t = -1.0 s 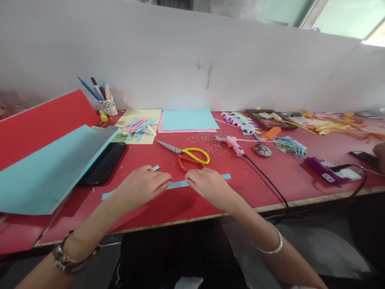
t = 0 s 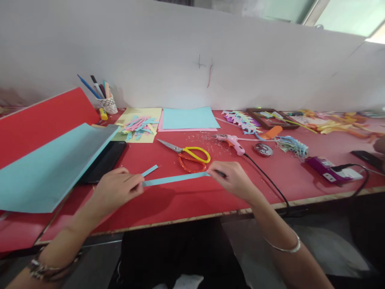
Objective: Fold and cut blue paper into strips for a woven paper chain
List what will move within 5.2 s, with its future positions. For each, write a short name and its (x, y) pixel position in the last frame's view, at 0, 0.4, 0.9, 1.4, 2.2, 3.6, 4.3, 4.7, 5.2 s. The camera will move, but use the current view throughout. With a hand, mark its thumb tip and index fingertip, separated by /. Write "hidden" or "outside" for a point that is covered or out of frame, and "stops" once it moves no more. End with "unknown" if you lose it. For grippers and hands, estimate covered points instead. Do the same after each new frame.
long light blue paper strip: (176, 178) (193, 162) (153, 160) (164, 170) (202, 192) (179, 191) (176, 191) (175, 193) (175, 186)
left hand: (140, 179)/(138, 191) (117, 172)/(119, 179) (163, 147)/(172, 150) (150, 129)/(153, 135) (187, 148)/(185, 155) (175, 143)/(173, 154) (176, 144)/(176, 158) (178, 143)/(180, 157) (175, 145)/(173, 157)
right hand: (207, 171)/(210, 180) (222, 165)/(225, 174) (184, 180)/(188, 187) (190, 218)/(196, 238) (181, 140)/(185, 143) (176, 148)/(180, 156) (173, 147)/(180, 157) (177, 144)/(181, 154) (175, 147)/(181, 157)

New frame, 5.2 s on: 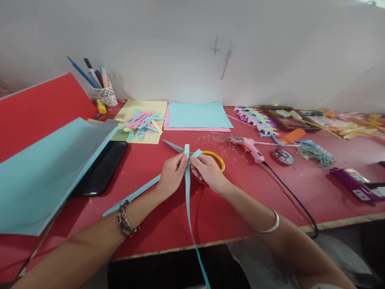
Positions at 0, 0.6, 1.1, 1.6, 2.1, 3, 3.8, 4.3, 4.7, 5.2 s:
long light blue paper strip: (188, 209) (189, 212) (192, 209) (187, 208) (188, 202) (187, 194) (188, 188) (189, 187) (190, 181) (187, 178)
left hand: (188, 154)/(185, 168) (191, 156)/(192, 171) (196, 155)/(193, 173) (190, 151)/(181, 170) (194, 156)/(192, 174) (195, 154)/(193, 174) (193, 153)/(185, 171) (192, 154)/(187, 170) (193, 157)/(189, 171) (187, 153)/(180, 168)
right hand: (187, 157)/(195, 169) (189, 156)/(195, 169) (192, 153)/(198, 166) (188, 160)/(196, 172) (188, 156)/(197, 168) (188, 157)/(197, 171) (190, 155)/(198, 168) (186, 157)/(195, 168) (192, 151)/(199, 164) (189, 156)/(197, 168)

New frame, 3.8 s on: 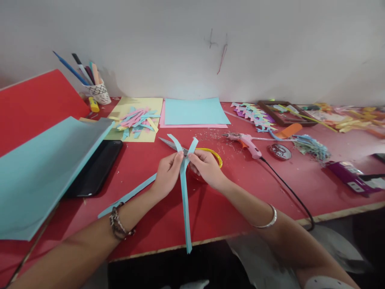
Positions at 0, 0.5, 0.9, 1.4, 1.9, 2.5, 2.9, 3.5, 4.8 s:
long light blue paper strip: (184, 186) (185, 185) (186, 179) (183, 175) (182, 174) (185, 173) (183, 171) (188, 167) (186, 161)

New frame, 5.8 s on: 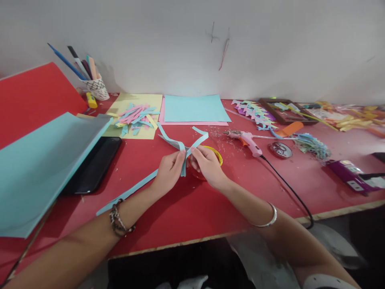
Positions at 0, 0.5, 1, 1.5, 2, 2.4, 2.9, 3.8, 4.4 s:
long light blue paper strip: (186, 155) (186, 152) (190, 149) (190, 144) (191, 143) (189, 141) (191, 140) (192, 140) (181, 160)
narrow light blue paper strip: hidden hidden hidden hidden hidden hidden (171, 134) (129, 109) (149, 136)
left hand: (186, 149)/(184, 167) (186, 149)/(182, 168) (187, 152)/(184, 168) (183, 150)/(178, 166) (183, 150)/(178, 164) (184, 149)/(178, 164) (178, 143)/(171, 160) (109, 130)/(102, 146) (161, 155)/(158, 130)
right hand: (189, 147)/(194, 162) (182, 153)/(189, 165) (187, 149)/(191, 162) (186, 153)/(193, 164) (184, 152)/(191, 165) (184, 152)/(192, 165) (185, 160)/(192, 166) (188, 162)/(191, 166) (192, 190)/(196, 194)

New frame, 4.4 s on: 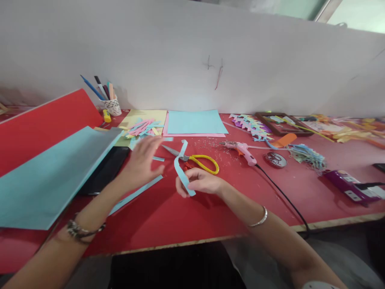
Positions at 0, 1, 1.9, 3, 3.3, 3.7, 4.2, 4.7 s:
long light blue paper strip: (178, 165) (168, 156) (169, 179) (189, 162) (181, 167) (180, 169) (178, 166) (180, 161)
left hand: (163, 162)/(161, 140) (171, 152)/(178, 151) (181, 172)/(181, 176) (178, 174)/(179, 173) (172, 170)/(175, 163) (176, 171)/(179, 163) (179, 175)/(180, 163) (175, 166)/(179, 165)
right hand: (186, 189)/(191, 194) (169, 181)/(178, 187) (183, 169)/(188, 174) (195, 152)/(197, 155) (189, 162)/(191, 163) (183, 170)/(185, 173) (187, 165)/(186, 169) (189, 162)/(185, 165)

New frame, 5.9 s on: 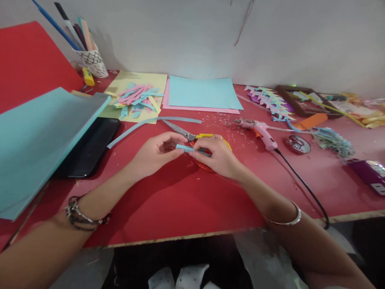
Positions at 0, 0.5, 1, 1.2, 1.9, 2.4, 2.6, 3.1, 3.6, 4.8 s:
long light blue paper strip: (186, 149) (187, 148) (187, 147) (187, 146) (185, 137) (184, 128) (185, 125) (186, 124) (161, 133) (146, 142)
narrow light blue paper strip: (150, 120) (150, 120) (150, 120) (150, 120) (150, 120) (150, 120) (150, 120) (150, 120) (150, 120) (146, 83)
left hand: (188, 149)/(186, 143) (187, 148)/(185, 144) (183, 147)/(183, 152) (182, 147)/(181, 150) (169, 134)/(170, 139) (157, 125)/(158, 129) (157, 123)/(157, 128) (156, 121)/(156, 126) (120, 126)/(122, 140) (146, 168)/(152, 146)
right hand: (188, 150)/(196, 158) (188, 149)/(190, 151) (190, 147)/(189, 153) (190, 147)/(189, 152) (199, 141)/(198, 146) (209, 130)/(211, 138) (214, 124)/(216, 138) (219, 123)/(230, 136) (197, 131)/(207, 145) (162, 88)/(156, 90)

